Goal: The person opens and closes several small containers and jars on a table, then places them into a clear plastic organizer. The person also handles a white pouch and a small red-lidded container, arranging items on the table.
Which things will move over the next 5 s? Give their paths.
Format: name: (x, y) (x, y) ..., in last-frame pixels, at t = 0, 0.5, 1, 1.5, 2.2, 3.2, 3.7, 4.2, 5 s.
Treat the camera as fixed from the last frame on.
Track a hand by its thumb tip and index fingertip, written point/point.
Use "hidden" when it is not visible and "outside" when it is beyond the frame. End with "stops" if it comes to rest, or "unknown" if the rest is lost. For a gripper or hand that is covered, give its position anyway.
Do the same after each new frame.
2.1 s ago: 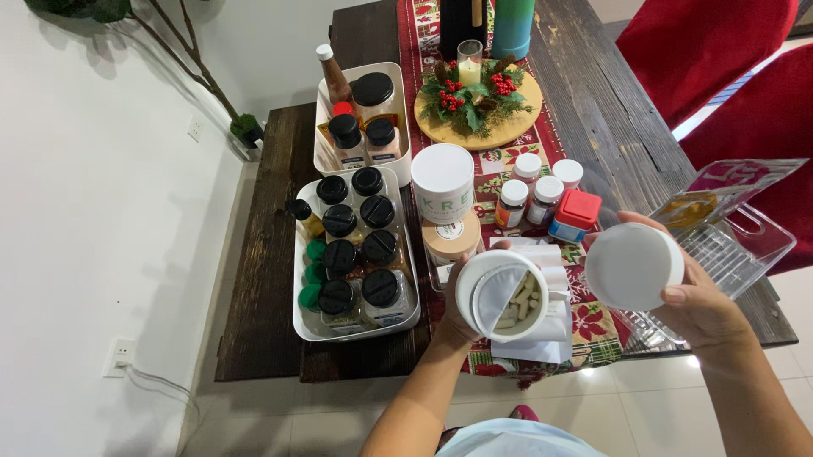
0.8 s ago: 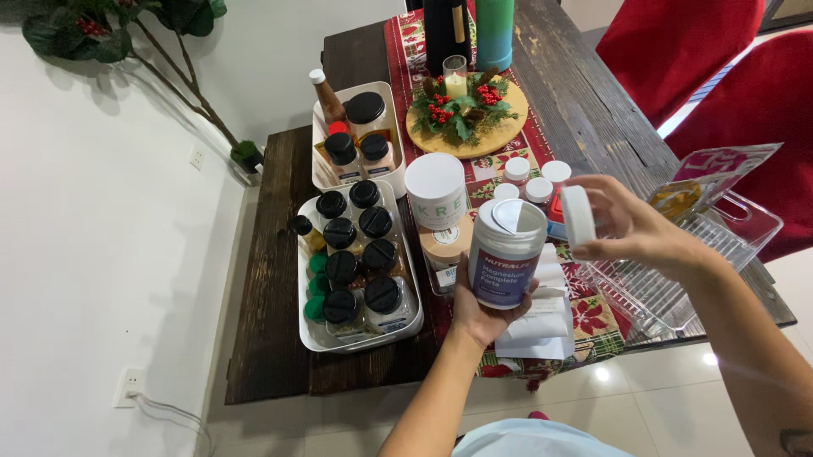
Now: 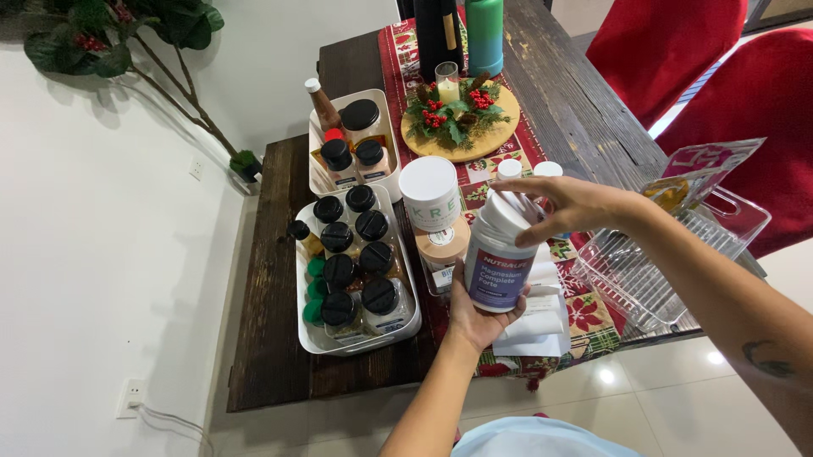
white supplement jar with purple label: (499, 261) (503, 262) (514, 265) (529, 275) (542, 284) (547, 285) (530, 273) (492, 263) (512, 136)
white jar lid: (513, 213) (513, 213) (526, 216) (552, 229) (576, 246) (572, 241) (553, 231) (502, 220) (548, 95)
left hand: (454, 258)/(510, 263) (457, 256)/(515, 264) (474, 259)/(529, 263) (490, 263)/(546, 275) (501, 267)/(559, 284) (500, 276)/(550, 287) (479, 268)/(531, 275) (447, 250)/(501, 260) (478, 241)/(473, 231)
right hand: (521, 247)/(495, 184) (527, 244)/(488, 190) (553, 248)/(489, 199) (590, 263)/(509, 216) (622, 282)/(530, 226) (547, 246)/(554, 221) (548, 261)/(543, 209) (487, 236)/(478, 196) (524, 113)/(536, 76)

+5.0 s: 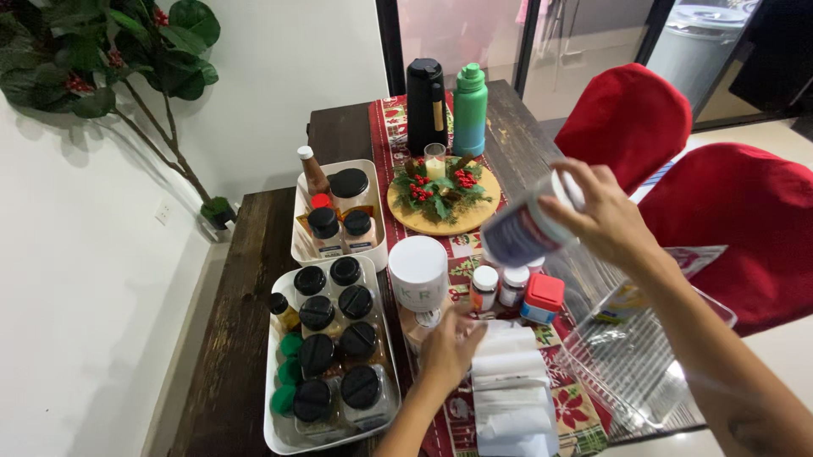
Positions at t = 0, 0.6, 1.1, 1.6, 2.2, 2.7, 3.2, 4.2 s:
white supplement jar with purple label: (527, 227) (470, 247) stops
white jar lid: (567, 194) (464, 219) (473, 227) stops
pink supplement pouch: (687, 264) (687, 264) (687, 264) (678, 252) (702, 257) (608, 212) (517, 208) (519, 219)
yellow vitamin C pouch: (622, 300) (622, 300) (622, 300) (622, 300) (660, 296) (550, 287) (484, 297) (509, 310)
left hand: (480, 324)/(473, 310) (470, 353)/(477, 340) (473, 350)/(476, 339) (597, 289)/(591, 257) (637, 282)/(638, 280) (531, 281)/(523, 271) (464, 293)/(459, 290) (482, 290)/(483, 296)
right hand: (540, 206)/(549, 170) (450, 239)/(451, 205) (504, 232)/(508, 195) (711, 254)/(710, 236) (738, 256)/(740, 248) (654, 204)/(653, 195) (538, 198)/(540, 194) (535, 301)/(520, 303)

